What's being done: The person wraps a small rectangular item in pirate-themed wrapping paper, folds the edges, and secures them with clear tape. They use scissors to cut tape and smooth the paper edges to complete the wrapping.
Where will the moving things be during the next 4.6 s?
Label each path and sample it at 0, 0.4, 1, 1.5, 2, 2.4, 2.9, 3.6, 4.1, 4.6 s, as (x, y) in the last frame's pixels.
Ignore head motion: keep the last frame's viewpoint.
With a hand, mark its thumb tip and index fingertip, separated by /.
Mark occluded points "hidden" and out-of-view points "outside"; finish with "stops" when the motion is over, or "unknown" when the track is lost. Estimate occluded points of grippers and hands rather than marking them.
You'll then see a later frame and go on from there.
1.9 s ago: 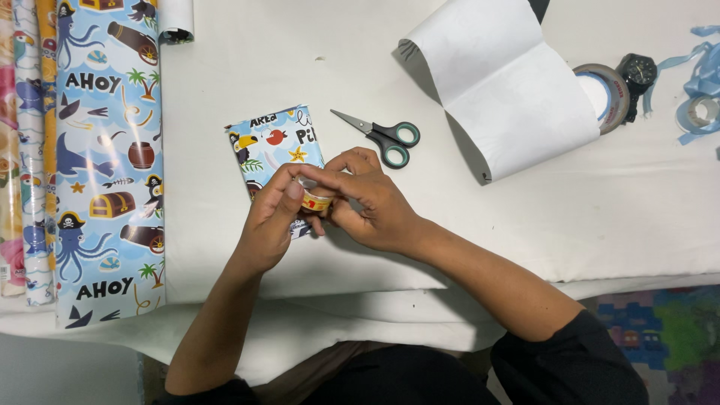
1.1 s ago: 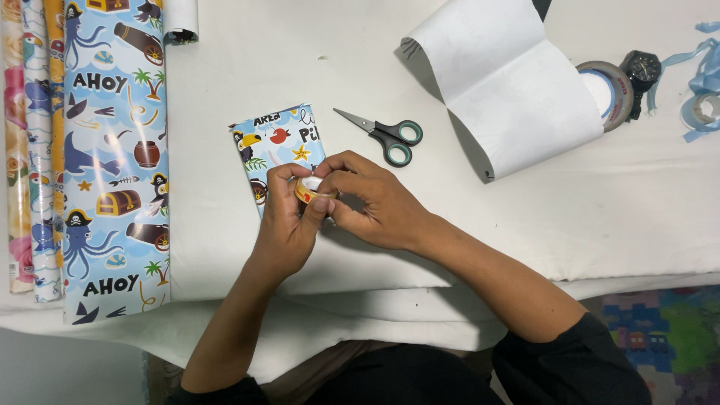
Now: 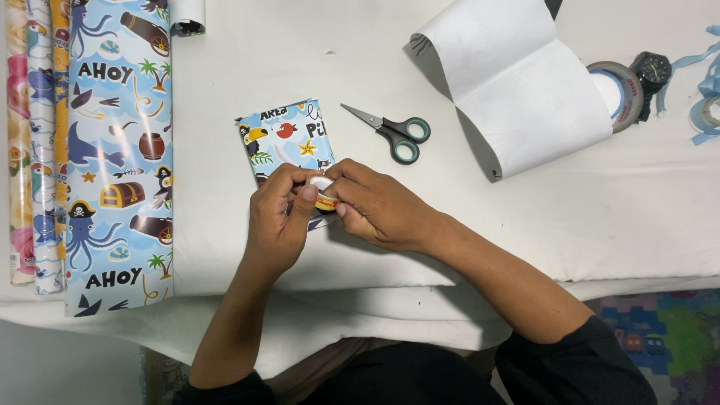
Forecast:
left hand: (312, 184)/(321, 181) (309, 182)/(321, 185) (310, 180)/(320, 182) (307, 179)/(320, 182) (300, 172)/(318, 184) (310, 176)/(318, 172) (324, 186)/(321, 187) (325, 189)/(324, 190) (325, 185)/(323, 193) (312, 183)/(319, 175)
right hand: (340, 212)/(331, 203) (340, 213)/(333, 204) (342, 211)/(332, 202) (337, 211)/(331, 202) (346, 213)/(329, 201) (337, 210)/(328, 205) (336, 207)/(327, 201) (329, 212)/(323, 199) (340, 206)/(329, 201) (328, 221)/(319, 197)

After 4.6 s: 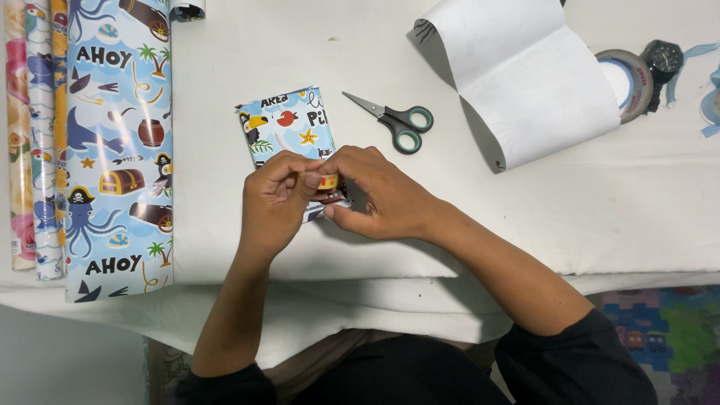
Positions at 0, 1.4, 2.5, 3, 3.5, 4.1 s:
small yellow roll of clear tape: (326, 180) (337, 165) (341, 172) (353, 170) (350, 179) (347, 179)
left hand: (315, 173)/(323, 165) (322, 172)/(321, 163) (319, 176)/(317, 165) (299, 172)/(303, 154) (331, 178)/(330, 170) (315, 174)/(314, 171)
right hand: (332, 211)/(323, 187) (339, 187)/(342, 170) (331, 198)/(347, 174) (335, 196)/(350, 152) (336, 205)/(344, 158) (329, 199)/(323, 165)

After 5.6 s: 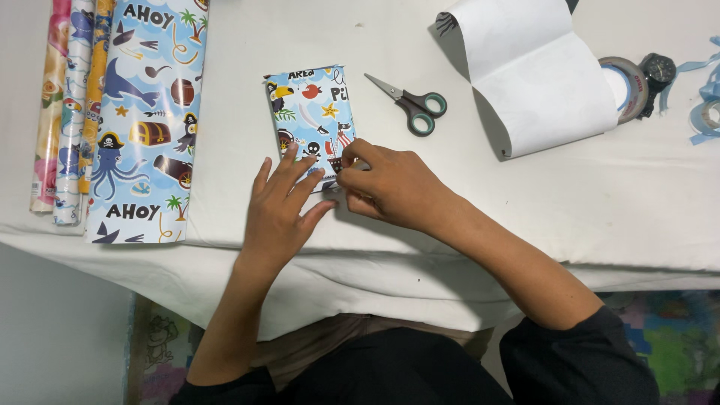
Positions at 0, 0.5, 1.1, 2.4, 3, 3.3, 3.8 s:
left hand: (329, 206)/(321, 174) (315, 184)/(318, 176) (311, 183)/(314, 177) (320, 184)/(319, 178) (323, 180)/(321, 178) (319, 182)/(319, 179) (316, 182)/(316, 182)
right hand: (350, 198)/(348, 183) (352, 206)/(344, 188) (341, 182)/(332, 172) (351, 188)/(355, 183) (360, 194)/(358, 186) (360, 186)/(353, 179) (350, 179)/(338, 164)

